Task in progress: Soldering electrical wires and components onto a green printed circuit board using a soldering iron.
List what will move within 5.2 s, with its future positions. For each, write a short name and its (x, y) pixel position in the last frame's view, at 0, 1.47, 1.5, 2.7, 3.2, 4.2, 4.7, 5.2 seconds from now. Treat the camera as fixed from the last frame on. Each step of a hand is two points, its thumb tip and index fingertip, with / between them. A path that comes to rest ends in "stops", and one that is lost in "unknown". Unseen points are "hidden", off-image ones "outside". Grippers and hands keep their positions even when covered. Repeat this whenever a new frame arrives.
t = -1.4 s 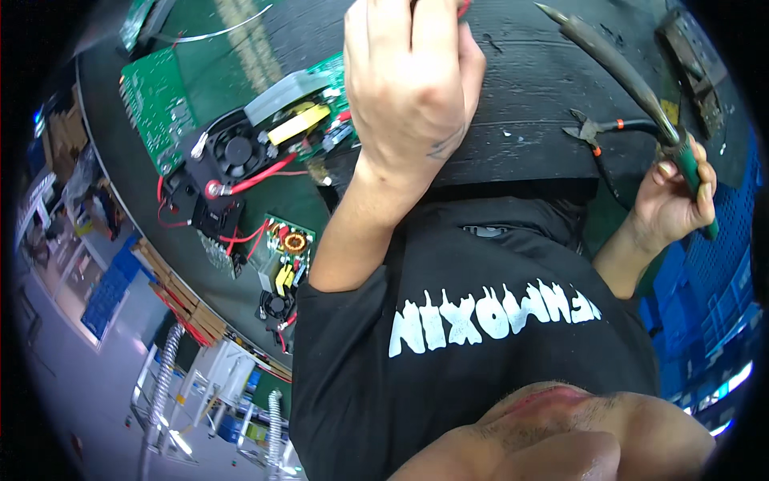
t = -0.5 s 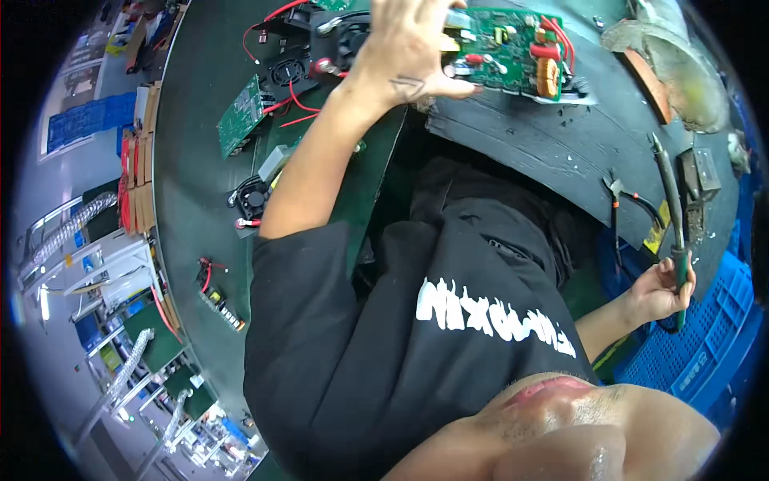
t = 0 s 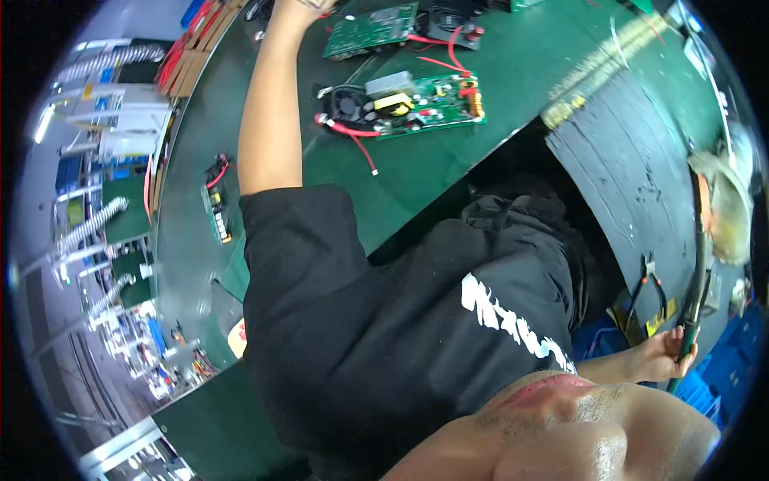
soldering iron with green handle: (697, 295) (692, 240) (692, 247) (678, 296) (668, 310) (698, 314) (682, 346) (658, 384)
green circuit board with fan and red wires: hidden (157, 130) (162, 109) (595, 70) (580, 76) (612, 102) (608, 97) (608, 97)
left hand: outside (148, 134)/(127, 135) (156, 114)/(135, 112) (568, 91)/(585, 72) (578, 65)/(589, 60) (618, 88)/(625, 87) unknown
right hand: (687, 361)/(693, 344) (709, 323)/(712, 302) (703, 325)/(706, 304) (682, 352)/(689, 333) (669, 364)/(676, 349) (702, 362)/(702, 349) (677, 399)/(681, 385) (640, 436)/(650, 425)

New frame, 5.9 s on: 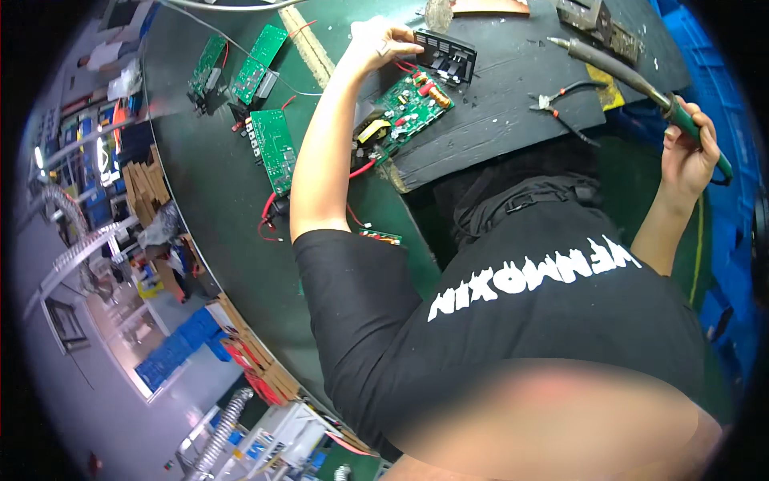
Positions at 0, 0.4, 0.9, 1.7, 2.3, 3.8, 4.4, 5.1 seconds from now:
soldering iron with green handle: (649, 93) (639, 138) (596, 108) hidden (619, 94) (562, 94) (558, 94) (565, 94)
silver solder wire: (300, 93) (334, 91) (321, 111) (391, 146) (387, 118) stops
left hand: (423, 51)/(413, 45) (334, 85)/(334, 73) (379, 125)/(385, 108) (461, 139)/(460, 133) (449, 125)/(445, 121) (448, 106)/(438, 103) stops
right hand: (704, 135)/(693, 115) (687, 185)/(678, 163) (656, 124)/(637, 116) (663, 7)/(657, 9) (666, 88)/(654, 90) (616, 94)/(599, 91) (610, 93)/(593, 89) (617, 95)/(599, 92)

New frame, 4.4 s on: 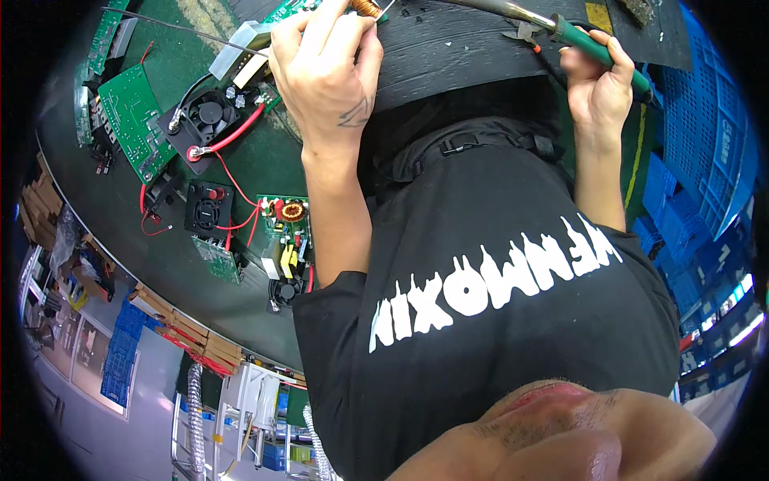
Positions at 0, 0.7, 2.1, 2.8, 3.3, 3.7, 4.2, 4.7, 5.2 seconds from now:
soldering iron with green handle: (541, 22) (549, 24) (553, 19) (555, 19) (577, 27) (607, 42) (595, 67) (572, 53) (563, 45)
silver solder wire: (255, 52) (257, 51) (257, 41) (371, 8) (162, 113) stops
left hand: (385, 18)/(367, 13) (386, 23)/(368, 18) (391, 2)/outside (348, 34)/(344, 22) outside outside (371, 17)/outside (391, 27)/(394, 8) (380, 17)/(384, 3)
right hand: (615, 46)/(592, 33) (621, 52)/(599, 38) (625, 46)/(603, 34) (625, 46)/(606, 35) (640, 53)/(624, 43) (666, 77)/(651, 62) (652, 106)/(639, 88) (647, 89)/(626, 69) (635, 74)/(613, 57)

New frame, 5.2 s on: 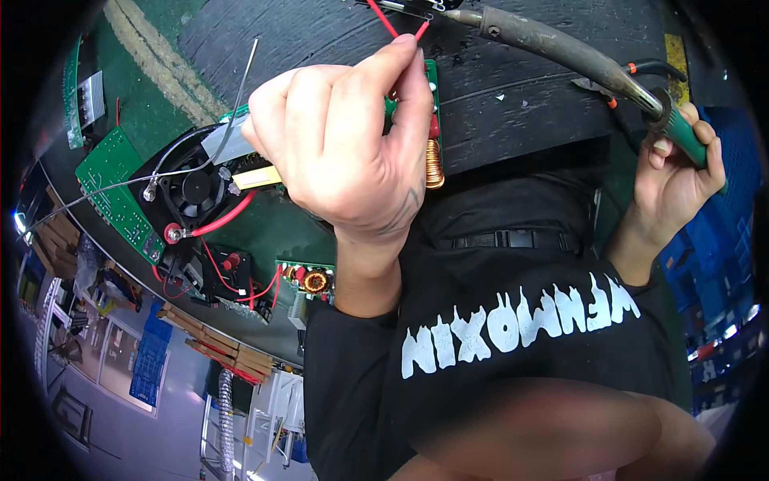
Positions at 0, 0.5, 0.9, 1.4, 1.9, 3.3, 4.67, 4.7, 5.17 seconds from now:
soldering iron with green handle: (637, 93) (634, 91) (631, 87) (631, 89) (631, 89) (654, 106) (659, 109) (660, 109) (667, 109)
left hand: (397, 62)/(401, 45) (396, 61)/(400, 43) (393, 58)/(401, 42) (394, 56)/(398, 38) (410, 54)/(423, 34) (404, 48)/(419, 32) (414, 83)/(409, 79) (425, 89)/(415, 78) (441, 69)/(403, 56)
right hand: (714, 149)/(698, 128) (711, 142)/(693, 121) (706, 135)/(690, 118) (709, 141)/(691, 121) (710, 146)/(693, 124) (737, 191)/(718, 164) (729, 183)/(716, 159) (730, 184)/(717, 159) (734, 183)/(721, 163)

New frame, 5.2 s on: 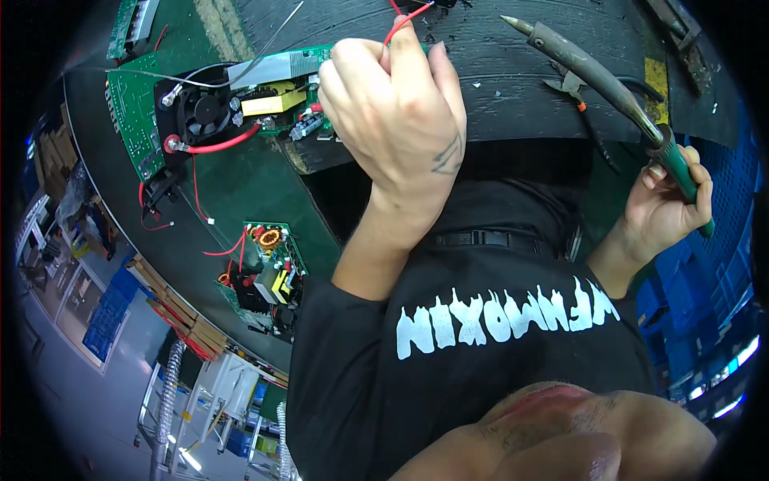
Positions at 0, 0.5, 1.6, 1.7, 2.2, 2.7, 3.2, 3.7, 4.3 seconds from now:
soldering iron with green handle: (640, 120) (649, 121) (656, 106) (655, 107) (660, 108) (662, 122) (657, 114) (653, 89) (635, 66)
left hand: (436, 55)/(406, 36) (432, 26)/(424, 36) (463, 61)/(462, 50) (465, 72)/(463, 58) outside outside (457, 100)/(473, 77) (429, 19)/(428, 8) (420, 6)/(413, 0)
right hand: (707, 191)/(692, 168) (708, 199)/(695, 171) (714, 184)/(700, 158) (713, 183)/(701, 158) (717, 183)/(707, 161) (714, 197)/(705, 175) (714, 185)/(704, 162) (722, 160)/(706, 135) (724, 131)/(697, 102)

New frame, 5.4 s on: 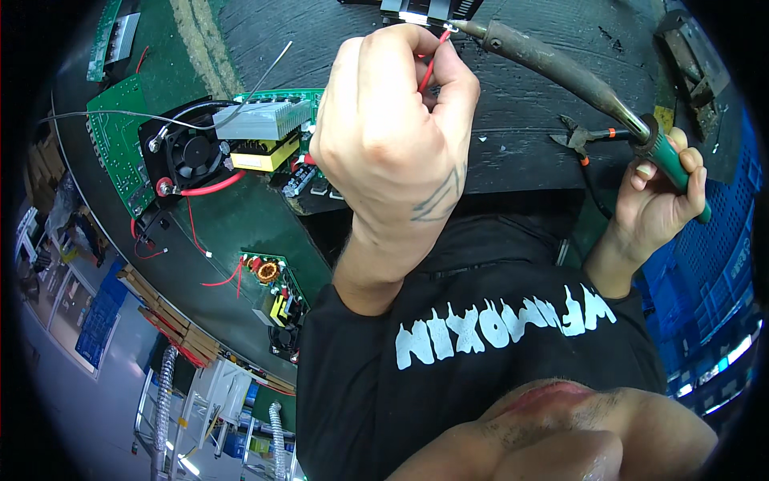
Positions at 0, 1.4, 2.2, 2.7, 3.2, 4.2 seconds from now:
soldering iron with green handle: (628, 120) (627, 129) (646, 136) (630, 119) (630, 118) (638, 122)
right hand: (701, 176)/(682, 158) (701, 186)/(682, 173) (707, 196)/(692, 183) (704, 178)/(683, 160) (704, 177)/(686, 159) (708, 181)/(692, 163)

